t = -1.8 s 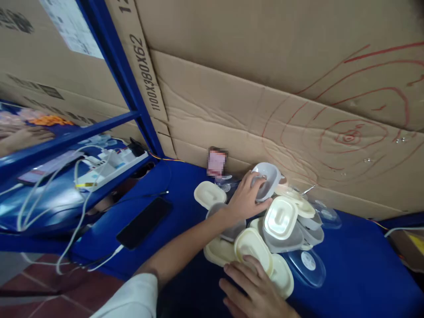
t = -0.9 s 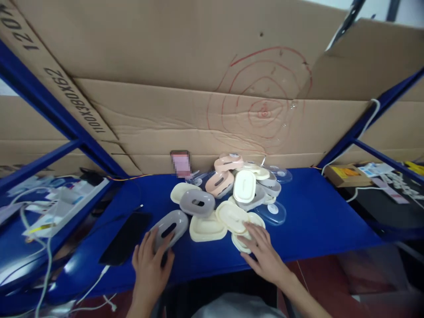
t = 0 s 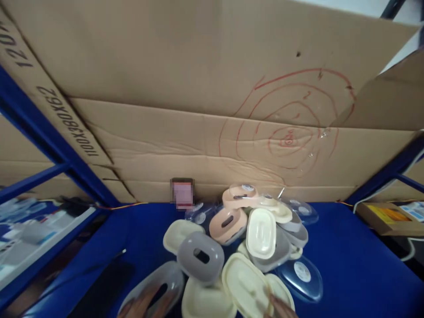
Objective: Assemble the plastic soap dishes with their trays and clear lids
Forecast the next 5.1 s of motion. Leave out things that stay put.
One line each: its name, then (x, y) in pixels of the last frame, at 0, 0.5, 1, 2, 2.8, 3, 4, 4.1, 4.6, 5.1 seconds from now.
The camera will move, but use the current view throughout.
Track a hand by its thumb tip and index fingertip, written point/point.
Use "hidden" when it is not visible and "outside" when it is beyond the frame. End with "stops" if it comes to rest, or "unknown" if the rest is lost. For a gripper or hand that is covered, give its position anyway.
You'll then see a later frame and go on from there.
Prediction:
grey slotted soap dish: (163, 279) (164, 277) (160, 278) (164, 303) (164, 309) (164, 309) (168, 293) (166, 293) outside outside
cream oval tray: (246, 266) (246, 266) (246, 266) (253, 271) (247, 264) (246, 265) (253, 281) (246, 282) (248, 278) (246, 271)

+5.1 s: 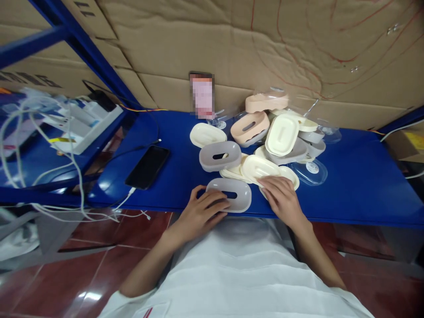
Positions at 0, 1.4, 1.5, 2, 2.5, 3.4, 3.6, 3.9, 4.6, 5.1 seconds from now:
grey slotted soap dish: (229, 195) (212, 186) (212, 186) (229, 198) (235, 196) (230, 194) (232, 194) (234, 196) (331, 183) (330, 181)
grey slotted soap dish: (220, 156) (220, 156) (220, 156) (220, 156) (220, 156) (220, 156) (220, 156) (220, 156) (219, 150) (248, 189)
cream oval tray: (261, 170) (219, 201) (219, 202) hidden hidden hidden hidden hidden hidden hidden
cream oval tray: (285, 180) (285, 180) (285, 180) (285, 180) (285, 180) (285, 180) (285, 180) (285, 180) (285, 180) (249, 206)
clear lid with sticker: (311, 171) (311, 171) (311, 171) (311, 171) (320, 175) (233, 192) (234, 192) (236, 193) (332, 180) (332, 178)
left hand: (225, 210)/(230, 205) (210, 204)/(212, 193) (209, 205)/(211, 193) (221, 218)/(227, 208) (225, 212)/(231, 195) (226, 213)/(226, 181) (225, 213)/(225, 181) (225, 212)/(227, 184) (208, 170)/(212, 160) (226, 205)/(234, 198)
right hand: (266, 191)/(256, 182) (232, 207)/(228, 194) (230, 205)/(226, 196) (292, 192)/(289, 179) (328, 184)/(328, 169) (241, 214)/(233, 193) (240, 214)/(233, 194) (242, 213)/(235, 194) (325, 190)/(347, 177) (261, 211)/(258, 201)

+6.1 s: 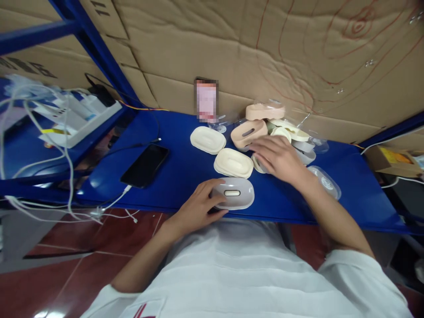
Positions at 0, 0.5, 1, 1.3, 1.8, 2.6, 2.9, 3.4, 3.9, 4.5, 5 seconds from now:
grey slotted soap dish: (233, 193) (231, 192) (232, 196) (231, 197) (256, 198) (312, 179) (315, 185) stops
grey slotted soap dish: (279, 162) (279, 162) (279, 162) (279, 162) (279, 162) (279, 162) (273, 164) (254, 193) (245, 198) (238, 203) (239, 199)
cream oval tray: (233, 163) (233, 163) (233, 163) (233, 163) (233, 163) (230, 168) (240, 192) (245, 203) hidden hidden hidden
cream oval tray: (281, 136) (281, 136) (281, 136) (281, 136) (281, 136) (281, 136) (281, 136) (281, 136) (281, 136) (271, 186) (276, 185)
clear lid with sticker: (221, 122) (220, 125) (234, 191) (232, 194) (258, 194) (313, 176) (318, 182) stops
left hand: (225, 209)/(225, 203) (223, 208)/(225, 201) (227, 212)/(221, 178) (225, 211)/(226, 182) (224, 208)/(226, 181) (218, 181)/(222, 178) (225, 206)/(231, 204) (237, 212)/(241, 196) (233, 214)/(236, 204) (225, 217)/(227, 214) (229, 214)/(229, 209)
right hand: (254, 156)/(245, 148) (227, 121)/(221, 122) (242, 207)/(234, 194) (237, 217)/(226, 209) (265, 214)/(264, 199) (305, 187)/(306, 171) (276, 174)/(273, 166) (258, 209)/(254, 201) (266, 200)/(256, 188) (270, 194)/(268, 184) (289, 126)/(296, 111)

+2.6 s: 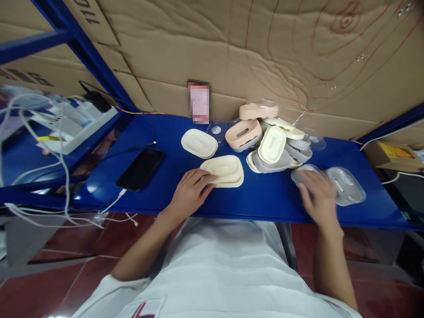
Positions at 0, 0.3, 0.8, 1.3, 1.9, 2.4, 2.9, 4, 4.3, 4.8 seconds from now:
grey slotted soap dish: (274, 163) (267, 164) (246, 193) (238, 199) (230, 205) (231, 200) (231, 197) (226, 192) (225, 191) (376, 171)
cream oval tray: (221, 170) (231, 195) (237, 205) hidden hidden hidden hidden hidden hidden hidden
cream oval tray: (272, 144) (272, 144) (272, 144) (272, 144) (265, 186) (269, 185) stops
clear lid with sticker: hidden hidden hidden hidden hidden (286, 117) (301, 131) (226, 189) (225, 189) (376, 167)
left hand: (213, 183)/(217, 179) (219, 208)/(225, 206) (232, 213)/(235, 197) (228, 215)/(231, 205) (221, 219)/(222, 215) (224, 216)/(224, 210) (225, 213)/(225, 207) (225, 209)/(224, 185) (225, 211)/(224, 183) (223, 202)/(226, 183)
right hand: (301, 186)/(302, 170) (271, 174)/(268, 166) (254, 210)/(249, 202) (262, 200)/(251, 189) (266, 194)/(264, 184) (283, 125)/(290, 109) (295, 136)/(299, 126) (240, 207)/(226, 203) (240, 210)/(231, 192) (363, 168)/(391, 170)

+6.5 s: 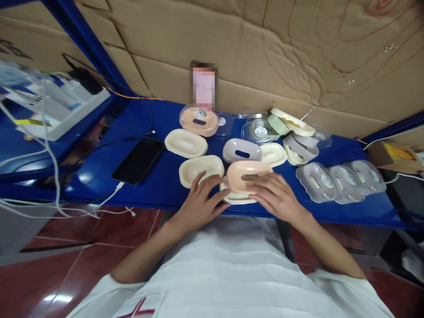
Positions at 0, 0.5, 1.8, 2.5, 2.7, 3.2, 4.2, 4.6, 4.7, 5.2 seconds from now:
pink slotted soap dish: (249, 176) (243, 185) (241, 186) (241, 186) (241, 187) (239, 186) (246, 186) (359, 141) (349, 144) (342, 143)
cream oval tray: (201, 171) (201, 171) (201, 171) (201, 171) (201, 171) (201, 171) (201, 171) (201, 170) (201, 172) (213, 181)
clear lid with sticker: (259, 132) (259, 132) (252, 131) (256, 161) (241, 181) (241, 183) (248, 184) (360, 138) (352, 140) (345, 140)
left hand: (228, 201)/(229, 193) (228, 201)/(235, 193) (229, 203)/(234, 194) (227, 201)/(228, 178) (227, 201)/(229, 175) (226, 201)/(232, 182) (228, 202)/(234, 185) (214, 186)/(217, 178) (214, 187)/(217, 181) (216, 194)/(221, 189)
right hand: (253, 195)/(246, 188) (248, 203)/(237, 196) (258, 140)/(251, 128) (271, 171)/(262, 156) (261, 199)/(256, 182) (255, 200)/(244, 186) (260, 204)/(260, 190) (353, 148)/(373, 141) (346, 149)/(363, 143) (342, 138)/(362, 135)

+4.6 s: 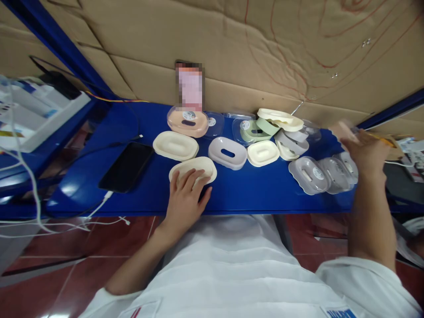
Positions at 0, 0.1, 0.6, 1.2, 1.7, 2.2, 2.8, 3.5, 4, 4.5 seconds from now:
pink slotted soap dish: (344, 133) (336, 136) (330, 136) stops
grey slotted soap dish: (228, 153) (228, 153) (228, 153) (232, 158) (213, 176) (216, 177) (218, 181) (220, 185) (225, 183) (346, 128)
cream oval tray: (193, 172) (193, 174) (206, 182) (198, 178) (205, 182) hidden hidden hidden hidden hidden
clear lid with sticker: (346, 130) (338, 133) (332, 133) (332, 134) (332, 134) (332, 134) (332, 134) (332, 134) (332, 134) hidden
clear lid with sticker: (246, 129) (246, 129) (246, 129) (246, 129) (246, 129) (246, 129) (234, 156) (219, 182) (225, 180) (348, 125)
left hand: (208, 188)/(211, 179) (208, 188)/(211, 182) (211, 195)/(215, 190) (203, 194)/(208, 185) (204, 191)/(208, 182) (211, 192)/(210, 182) (211, 196)/(202, 167) (212, 199)/(206, 171) (211, 199)/(207, 170) (197, 179)/(191, 159)
right hand: (340, 140)/(357, 132) (333, 141)/(349, 134) (329, 131)/(347, 127) (243, 174)/(239, 165) (229, 196)/(221, 185) (233, 152)/(228, 140) (243, 170)/(241, 151) (233, 201)/(221, 187) (237, 202)/(229, 182) (339, 129)/(357, 119)

